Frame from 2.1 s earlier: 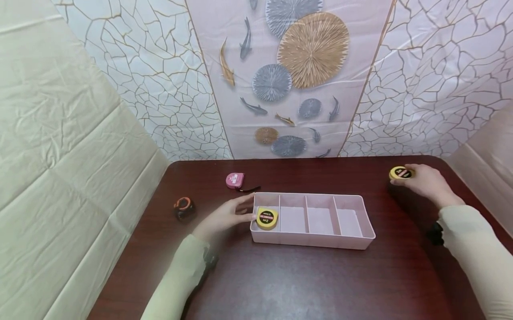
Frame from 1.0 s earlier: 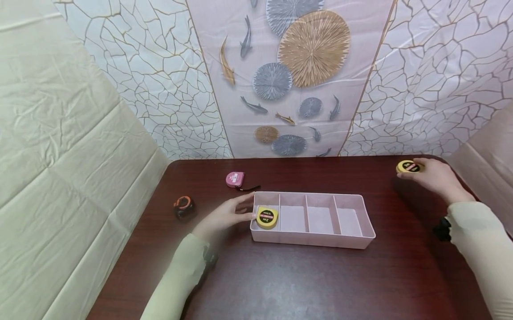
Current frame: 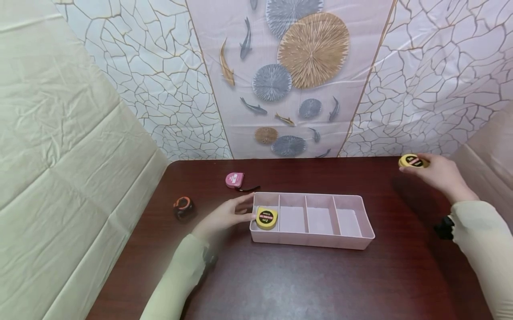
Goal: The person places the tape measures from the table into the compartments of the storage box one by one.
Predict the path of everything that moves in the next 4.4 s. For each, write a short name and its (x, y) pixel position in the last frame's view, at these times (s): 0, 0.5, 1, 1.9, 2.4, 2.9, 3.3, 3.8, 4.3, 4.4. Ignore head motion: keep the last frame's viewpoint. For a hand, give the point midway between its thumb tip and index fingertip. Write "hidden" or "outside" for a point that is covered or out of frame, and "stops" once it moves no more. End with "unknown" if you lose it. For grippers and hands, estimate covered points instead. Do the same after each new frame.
yellow tape measure: (412, 162) (414, 157) (418, 149) (420, 143) (410, 143) (400, 137) (392, 135) (383, 131) (373, 131) (371, 131)
right hand: (411, 160) (412, 155) (416, 148) (418, 140) (407, 141) (399, 136) (391, 134) (383, 130) (373, 131) (371, 131)

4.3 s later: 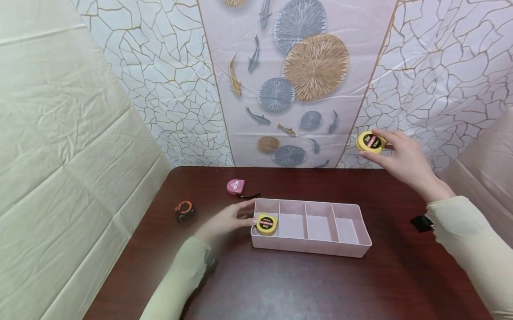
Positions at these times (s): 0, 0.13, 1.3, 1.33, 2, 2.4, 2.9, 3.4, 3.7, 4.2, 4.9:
yellow tape measure: (370, 142) (369, 142) (347, 143) (346, 144) (333, 148) (328, 150) (318, 153) (312, 156) (310, 158) (304, 166) (296, 175)
right hand: (370, 142) (368, 142) (347, 143) (346, 143) (333, 148) (328, 151) (320, 154) (314, 157) (312, 158) (306, 167) (298, 176)

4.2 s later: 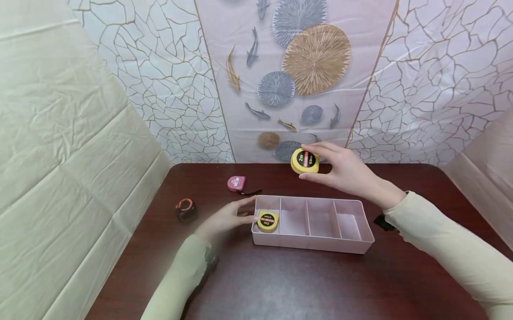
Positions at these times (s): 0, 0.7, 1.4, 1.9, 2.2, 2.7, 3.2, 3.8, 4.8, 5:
yellow tape measure: (305, 162) (297, 171) (291, 182) (289, 189) (289, 192) (291, 199) (292, 203) (292, 208) stops
right hand: (307, 163) (299, 172) (294, 182) (290, 189) (291, 192) (292, 198) (293, 203) (293, 208) stops

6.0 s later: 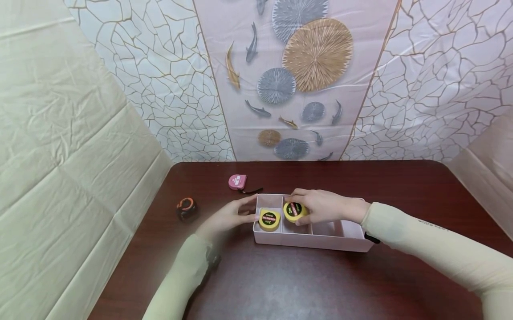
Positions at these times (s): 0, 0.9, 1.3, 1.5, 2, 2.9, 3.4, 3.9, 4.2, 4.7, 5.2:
right hand: (295, 211) (292, 209) (292, 208) (295, 206) (303, 201) (316, 191) (325, 190) (343, 193) (350, 200) (357, 202) (361, 204)

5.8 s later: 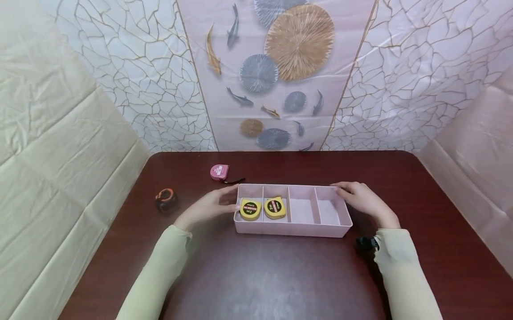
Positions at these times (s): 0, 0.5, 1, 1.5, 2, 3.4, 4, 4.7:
black and orange tape measure: (167, 198) (167, 198) (167, 198) (167, 198) (169, 197) (171, 198) (171, 183) (168, 157)
left hand: (246, 195) (198, 174) (179, 181) (180, 188) (180, 193) (179, 195) (178, 179) (177, 154)

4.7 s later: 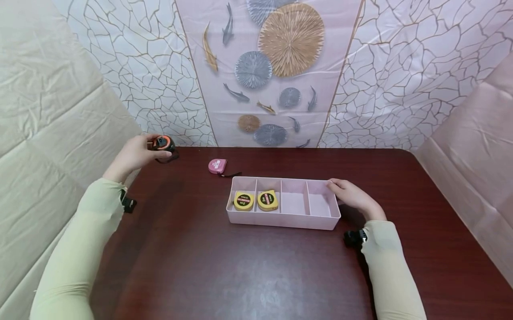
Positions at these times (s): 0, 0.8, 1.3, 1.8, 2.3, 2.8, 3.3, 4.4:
black and orange tape measure: (163, 145) (149, 108) (180, 101) (219, 98) (248, 96) (286, 102) (311, 119) (312, 161)
left hand: (175, 145) (164, 109) (194, 105) (231, 104) (258, 101) (296, 107) (320, 123) (320, 166)

